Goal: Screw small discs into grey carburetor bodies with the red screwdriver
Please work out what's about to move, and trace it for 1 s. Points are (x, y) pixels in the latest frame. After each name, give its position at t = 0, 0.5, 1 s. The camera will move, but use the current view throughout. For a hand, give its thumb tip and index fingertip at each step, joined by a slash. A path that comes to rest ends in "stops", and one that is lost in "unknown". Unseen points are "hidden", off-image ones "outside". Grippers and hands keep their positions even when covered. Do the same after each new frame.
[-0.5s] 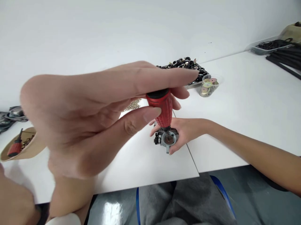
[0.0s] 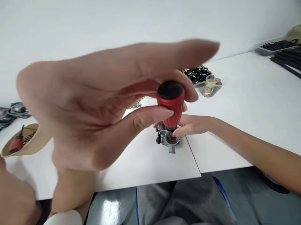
grey carburetor body: (168, 138) (168, 136) (165, 131)
right hand: (170, 135)/(155, 126) (170, 134)/(155, 123) (167, 127)/(157, 117)

